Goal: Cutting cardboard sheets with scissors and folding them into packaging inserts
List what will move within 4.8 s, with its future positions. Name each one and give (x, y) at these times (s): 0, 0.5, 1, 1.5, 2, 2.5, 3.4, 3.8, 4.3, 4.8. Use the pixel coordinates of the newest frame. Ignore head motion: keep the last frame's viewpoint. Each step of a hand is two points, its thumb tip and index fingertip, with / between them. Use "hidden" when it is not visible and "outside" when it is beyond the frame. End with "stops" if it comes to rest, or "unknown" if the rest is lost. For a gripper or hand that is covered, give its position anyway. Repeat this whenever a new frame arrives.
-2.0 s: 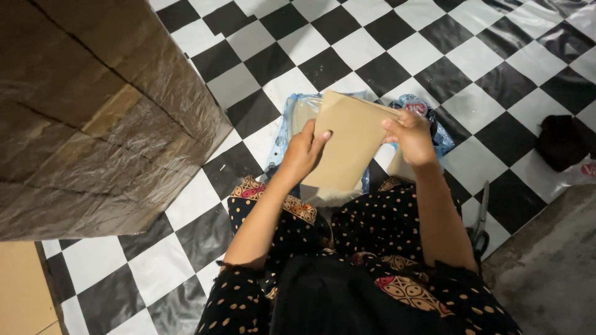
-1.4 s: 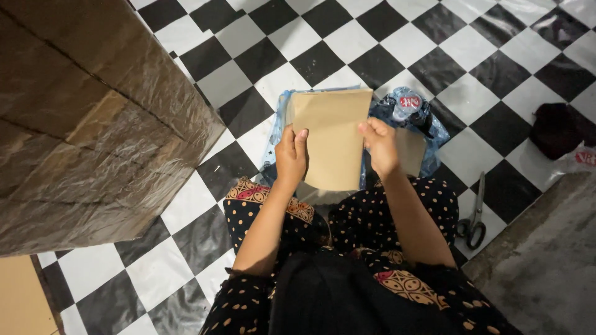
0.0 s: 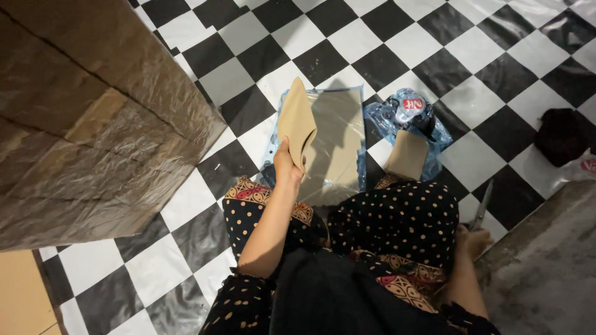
black-handled scissors: (481, 212) (486, 215) (380, 198) (333, 217) (340, 201) (340, 199) (340, 195) (349, 191) (347, 185) (352, 177)
large tan cardboard sheet: (297, 123) (284, 128) (279, 122) (275, 123) (284, 128) (280, 123) (290, 128) (304, 134) (298, 131) (305, 136)
left hand: (283, 140)/(292, 139) (272, 145)/(281, 142) (262, 139)/(265, 138) (256, 138)/(258, 137) (250, 136)/(253, 132) (247, 132)/(249, 126) (254, 132)/(256, 128) (267, 136)/(269, 133) (263, 135)/(265, 131) (267, 135)/(272, 136)
right hand: (466, 229)/(474, 232) (500, 234)/(484, 230) (408, 220)/(366, 214) (375, 242)/(334, 242) (398, 218)/(347, 241) (368, 230)/(347, 237) (356, 227)/(344, 235) (383, 222)/(334, 219) (357, 206)/(345, 227) (371, 197)/(337, 200)

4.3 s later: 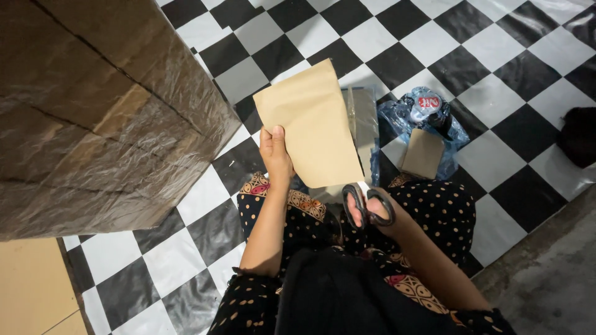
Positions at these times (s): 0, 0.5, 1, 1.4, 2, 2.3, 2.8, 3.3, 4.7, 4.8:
black-handled scissors: (360, 177) (366, 169) (365, 168) (369, 152) (373, 147) (377, 144) (376, 145) (366, 157) (360, 158) (369, 168)
large tan cardboard sheet: (310, 126) (317, 130) (317, 131) (325, 135) (329, 139) (336, 140) (341, 146) (338, 164) (334, 157) (336, 160)
left hand: (275, 129)/(276, 125) (279, 129)/(284, 130) (281, 129)/(286, 129) (290, 130)/(293, 127) (293, 133)/(296, 128) (301, 133)/(304, 129) (319, 138)/(321, 139) (321, 155)/(315, 153) (334, 181)/(343, 166) (335, 182)/(343, 167)
right hand: (369, 199)/(356, 220) (384, 190)/(349, 194) (385, 193)/(349, 198) (395, 181)/(350, 171) (370, 195)/(381, 191) (378, 185)/(373, 175) (381, 148)/(358, 159) (359, 159)/(347, 173) (354, 165)/(353, 176) (359, 171)/(360, 178)

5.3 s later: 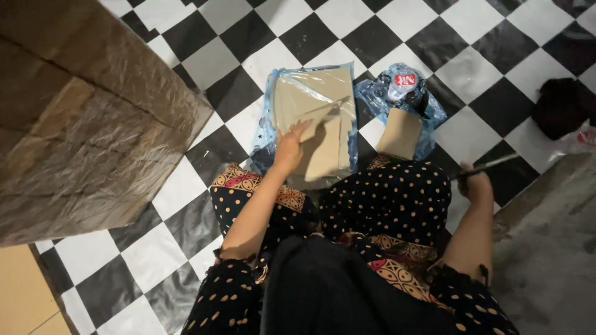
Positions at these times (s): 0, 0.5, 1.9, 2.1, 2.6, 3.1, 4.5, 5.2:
small tan cardboard piece: (312, 130) (302, 121) (326, 150) (327, 149) (330, 145) (332, 147) (343, 122) (339, 110)
left hand: (296, 145)/(308, 122) (295, 131)/(297, 127) (309, 154)/(301, 149) (311, 152)/(300, 145) (326, 139)/(326, 133) (328, 146)/(324, 143) (322, 121)/(324, 111) (320, 106)/(321, 99)
right hand: (476, 169)/(463, 176) (466, 165)/(480, 161) (338, 149)/(345, 144) (340, 147)/(347, 144) (341, 147)/(347, 144) (338, 148)/(346, 145) (354, 91)/(365, 85) (364, 74)/(362, 66)

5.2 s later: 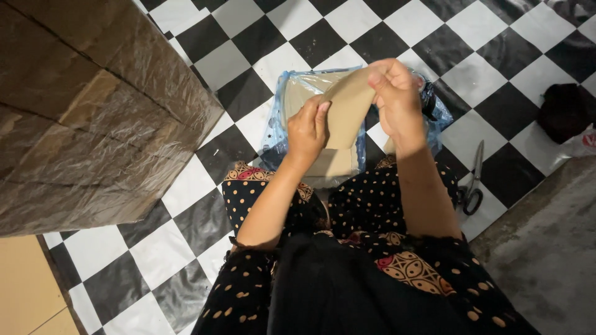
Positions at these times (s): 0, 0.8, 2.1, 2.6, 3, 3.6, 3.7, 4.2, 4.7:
black-handled scissors: (474, 182) (474, 182) hidden (477, 185) (486, 166) (331, 201) (327, 197) (324, 197) (328, 176)
small tan cardboard piece: (346, 107) (339, 97) (347, 133) (317, 130) (296, 131) (278, 128) (276, 128) (279, 129) (292, 128)
left hand: (327, 103)/(328, 97) (312, 97)/(313, 94) (328, 127)/(335, 130) (308, 135)/(316, 136) (292, 140)/(300, 138) (273, 138)/(276, 139) (270, 138)/(274, 139) (270, 136)/(274, 137) (270, 132)/(278, 135)
right hand: (370, 73)/(368, 66) (339, 119)/(339, 111) (462, 117)/(447, 119) (460, 199)/(472, 204) (489, 177)/(477, 177) (372, 224)/(327, 219) (363, 217)/(326, 219) (351, 208)/(323, 219) (373, 195)/(346, 222)

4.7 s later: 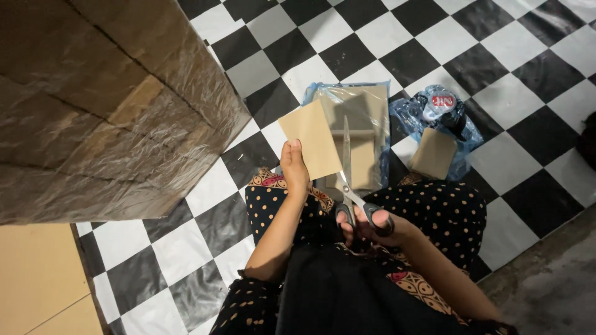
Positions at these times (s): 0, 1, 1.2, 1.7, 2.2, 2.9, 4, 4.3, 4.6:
black-handled scissors: (347, 190) (358, 189) (365, 184) (369, 182) (367, 172) (355, 170) (354, 168) (448, 173) (498, 209)
small tan cardboard piece: (312, 140) (328, 146) (336, 151) (340, 153) (343, 154) (336, 160) (336, 158) (336, 150) (331, 140)
left hand: (291, 143)/(298, 146) (308, 142)/(316, 146) (316, 146)/(323, 152) (324, 146)/(331, 152) (330, 150)/(334, 156) (345, 174)/(324, 148) (342, 178)/(336, 161) (340, 169)/(341, 158) (323, 158)/(326, 165)
right hand: (391, 213)/(361, 237) (373, 211)/(352, 221) (382, 209)/(350, 211) (379, 197)/(354, 202) (369, 180)/(354, 192) (355, 173)/(344, 188) (350, 175)/(346, 188) (443, 162)/(441, 171) (481, 214)/(493, 224)

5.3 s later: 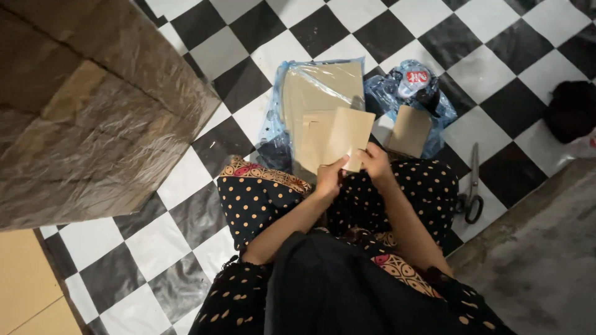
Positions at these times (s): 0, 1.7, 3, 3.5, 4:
large tan cardboard sheet: (317, 138) (317, 138) (323, 142) (330, 140) (329, 149)
small tan cardboard piece: (348, 138) (406, 126) (410, 129) stops
left hand: (344, 149)/(342, 162) (312, 154)/(312, 150) (306, 157)/(303, 144) (315, 143)/(309, 138) (313, 156)/(308, 149)
right hand: (359, 150)/(364, 142) (420, 139)/(421, 141) (343, 141)/(348, 139) (347, 143)/(350, 135) (345, 153)/(337, 150)

